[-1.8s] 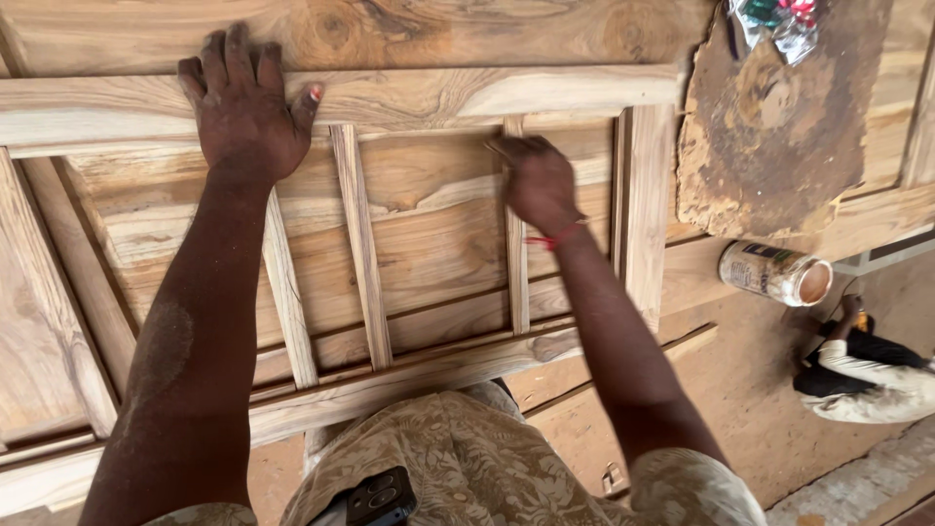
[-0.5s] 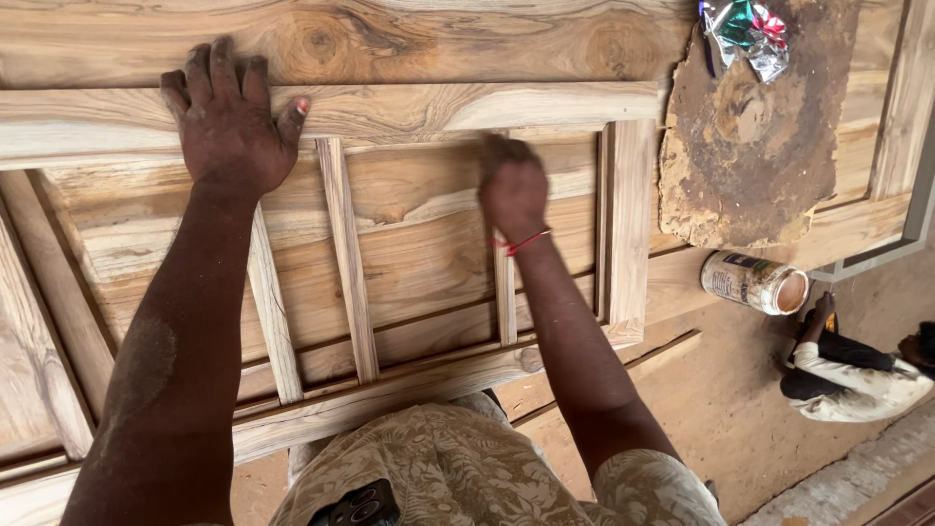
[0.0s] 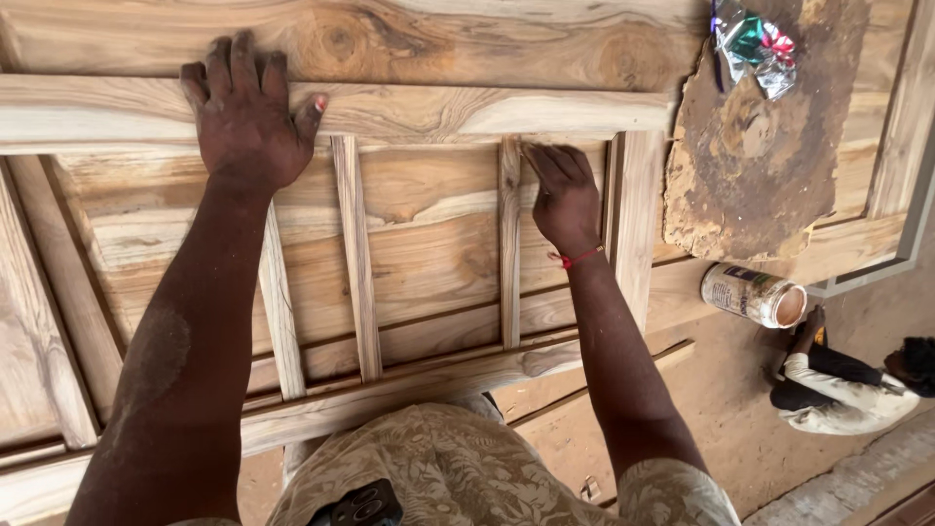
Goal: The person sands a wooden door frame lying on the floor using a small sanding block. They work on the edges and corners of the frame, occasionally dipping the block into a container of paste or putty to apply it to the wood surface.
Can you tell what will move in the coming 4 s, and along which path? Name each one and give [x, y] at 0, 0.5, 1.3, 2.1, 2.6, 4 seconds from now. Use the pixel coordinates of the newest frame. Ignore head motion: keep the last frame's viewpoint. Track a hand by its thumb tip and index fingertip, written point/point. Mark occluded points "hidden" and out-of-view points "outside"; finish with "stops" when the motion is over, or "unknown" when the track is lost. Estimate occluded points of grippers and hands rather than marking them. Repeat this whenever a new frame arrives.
small folded sandpaper block: [529, 152] [508, 173] [504, 216] [509, 185] [510, 208] [541, 125]
left hand: [317, 99]/[271, 56] [316, 103]/[270, 57] [312, 88]/[258, 46] [299, 85]/[249, 40] [288, 83]/[235, 42] [288, 66]/[231, 20]
right hand: [546, 181]/[528, 148] [538, 179]/[508, 156] [522, 235]/[501, 208] [534, 211]/[503, 191] [537, 212]/[511, 195] [549, 142]/[532, 118]

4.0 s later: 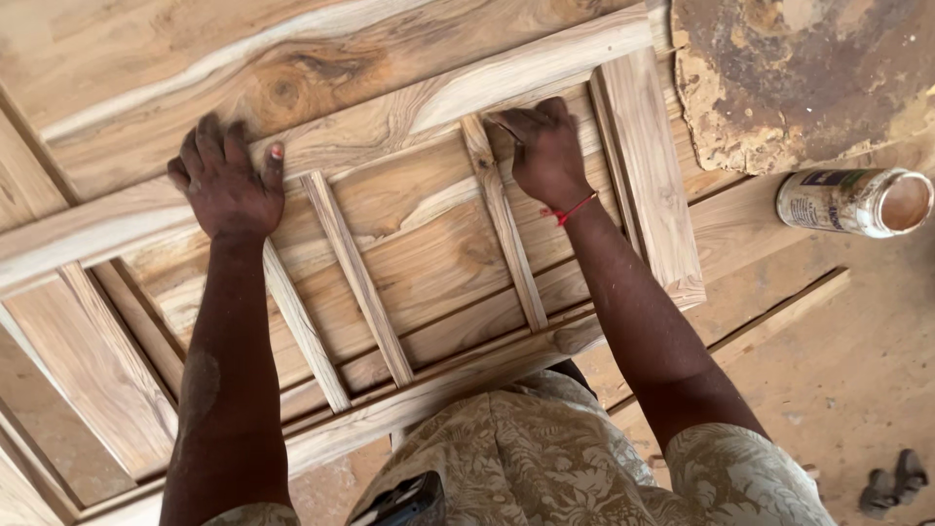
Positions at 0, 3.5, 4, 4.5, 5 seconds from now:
small folded sandpaper block: [501, 123] [589, 278] [454, 314] [422, 321] [407, 336]
right hand: [516, 135]/[488, 120] [596, 283]/[597, 267] [479, 308]/[442, 316] [440, 310]/[432, 329] [429, 343]/[407, 343]

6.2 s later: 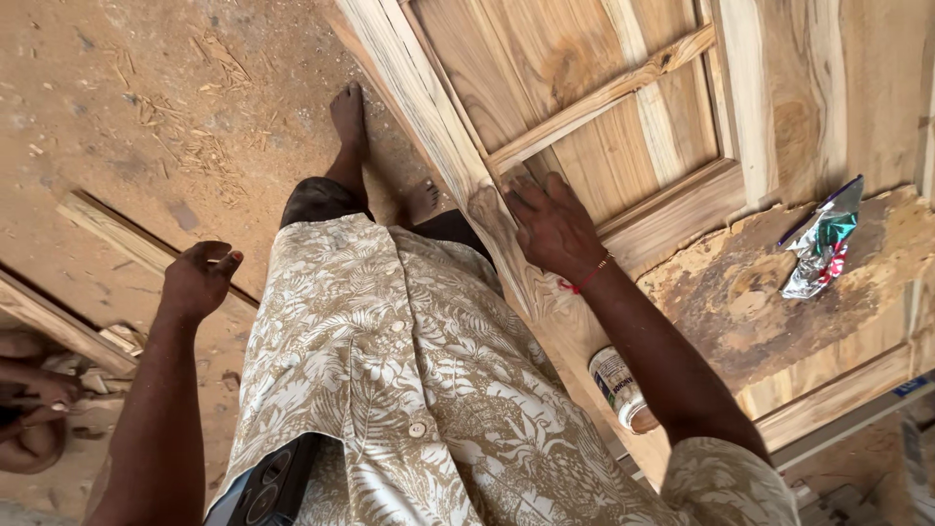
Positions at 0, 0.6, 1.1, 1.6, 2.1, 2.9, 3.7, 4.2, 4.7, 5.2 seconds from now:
small folded sandpaper block: [513, 188] [496, 187] [508, 184] [491, 158] [493, 180] [512, 73] [544, 3] outside outside outside
thin wooden sliver: [215, 262] [215, 270] [211, 273] [208, 267] [229, 262] [229, 192] [256, 200] [253, 209] [256, 210] [267, 199]
left hand: [239, 254]/[224, 249] [238, 261]/[224, 257] [238, 260]/[223, 255] [233, 256]/[219, 253] [245, 252]/[234, 248] [249, 189]/[238, 184] [271, 194]/[261, 190] [270, 199]/[260, 196] [275, 203]/[263, 200] [285, 192]/[273, 188]
right hand: [525, 229]/[509, 197] [505, 222]/[491, 193] [514, 217]/[501, 194] [499, 192]/[490, 167] [502, 212]/[493, 198] [546, 94]/[507, 94] [584, 35]/[545, 31] outside outside outside

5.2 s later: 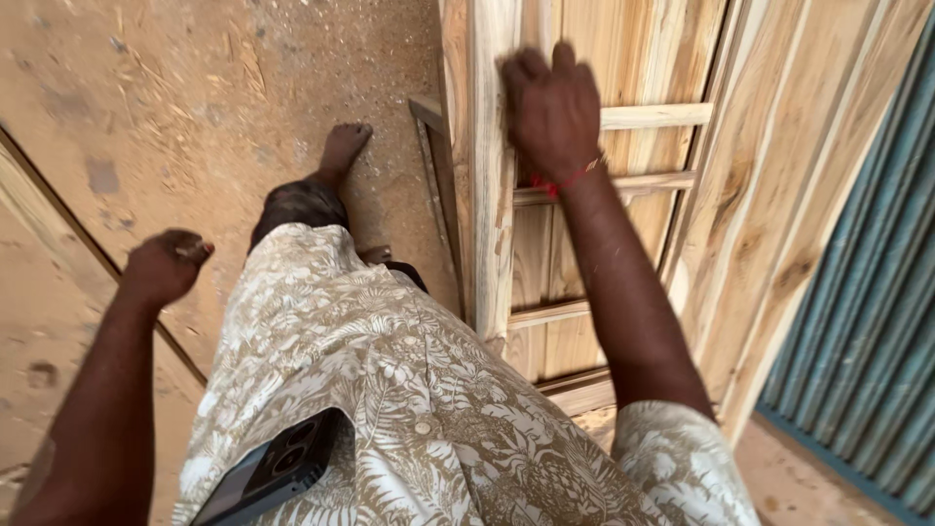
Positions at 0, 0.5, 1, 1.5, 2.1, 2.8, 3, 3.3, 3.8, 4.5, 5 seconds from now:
small folded sandpaper block: [510, 69] [496, 192] [501, 251] [526, 199] [534, 159] [502, 246] [519, 227] [536, 210] [522, 181] [537, 221] [519, 220]
thin wooden sliver: [187, 251] [200, 216] [201, 205] [195, 202] [202, 212] [206, 204] [204, 203] [201, 197] [204, 204] [195, 193] [202, 201]
left hand: [211, 245]/[193, 240] [221, 213]/[204, 208] [222, 204]/[203, 200] [219, 203]/[201, 198] [225, 211]/[208, 208] [226, 202]/[210, 198] [224, 203]/[207, 198] [223, 199]/[204, 194] [228, 201]/[210, 195] [219, 192]/[198, 187] [223, 201]/[206, 197]
right hand: [520, 89]/[507, 71] [504, 217]/[497, 196] [516, 274]/[500, 247] [551, 228]/[519, 208] [561, 187]/[529, 168] [508, 270]/[498, 242] [538, 252]/[515, 232] [560, 236]/[525, 225] [536, 216]/[519, 196] [547, 242]/[528, 221] [524, 237]/[512, 215]

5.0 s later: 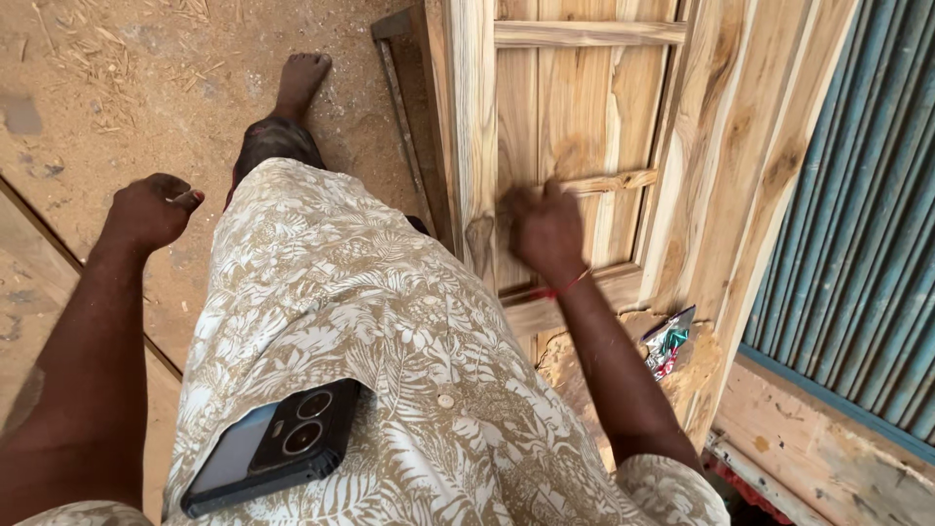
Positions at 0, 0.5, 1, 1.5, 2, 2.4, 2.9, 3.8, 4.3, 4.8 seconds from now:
small folded sandpaper block: [510, 202] [502, 151] [494, 102] [492, 196] [496, 150] [514, 147] [524, 129] [468, 226] [534, 274] [511, 322]
thin wooden sliver: [178, 199] [181, 209] [177, 213] [183, 218] [176, 241] [169, 244] [171, 253] [176, 235] hidden hidden
left hand: [201, 197]/[182, 194] [201, 203]/[180, 200] [200, 208]/[180, 205] [205, 215]/[187, 212] [197, 233]/[178, 231] [196, 241]/[179, 238] [198, 249]/[179, 244] [200, 232]/[182, 228] [166, 238]/[145, 233] [267, 175]/[257, 159]
right hand: [516, 219]/[503, 197] [535, 174]/[502, 160] [521, 135]/[496, 114] [500, 214]/[485, 196] [522, 169]/[494, 155] [536, 157]/[505, 147] [541, 144]/[515, 139] [476, 245]/[470, 237] [536, 283]/[547, 272] [506, 325]/[517, 314]

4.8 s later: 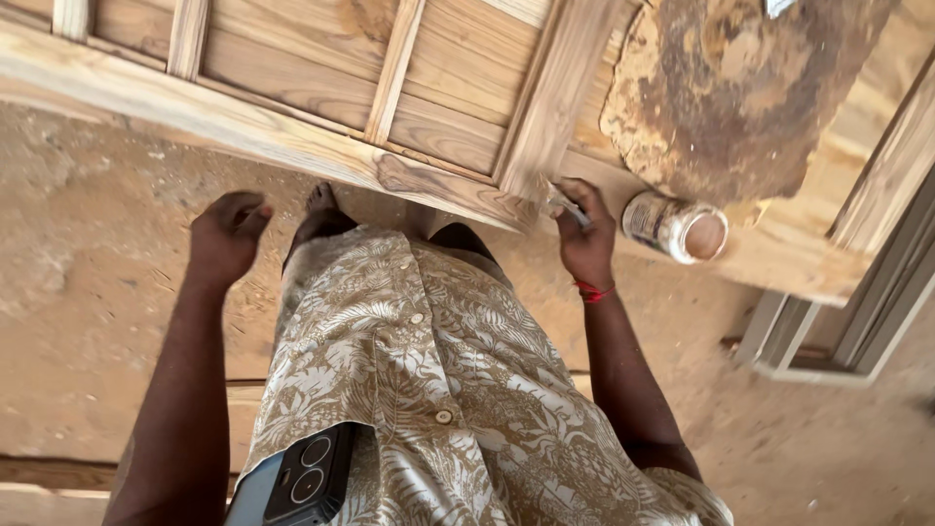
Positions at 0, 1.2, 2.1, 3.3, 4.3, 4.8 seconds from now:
small folded sandpaper block: [561, 200] [514, 187] [529, 186] [523, 187] [520, 182] outside
left hand: [269, 208]/[259, 198] [374, 164]/[346, 105] [372, 159]/[338, 111] [376, 150]/[337, 104] [374, 144]/[340, 98] [377, 100]/[342, 63]
right hand: [559, 206]/[563, 189] [537, 206]/[516, 183] [554, 210]/[537, 183] [552, 217]/[529, 192] [539, 217]/[520, 183] [640, 6]/outside

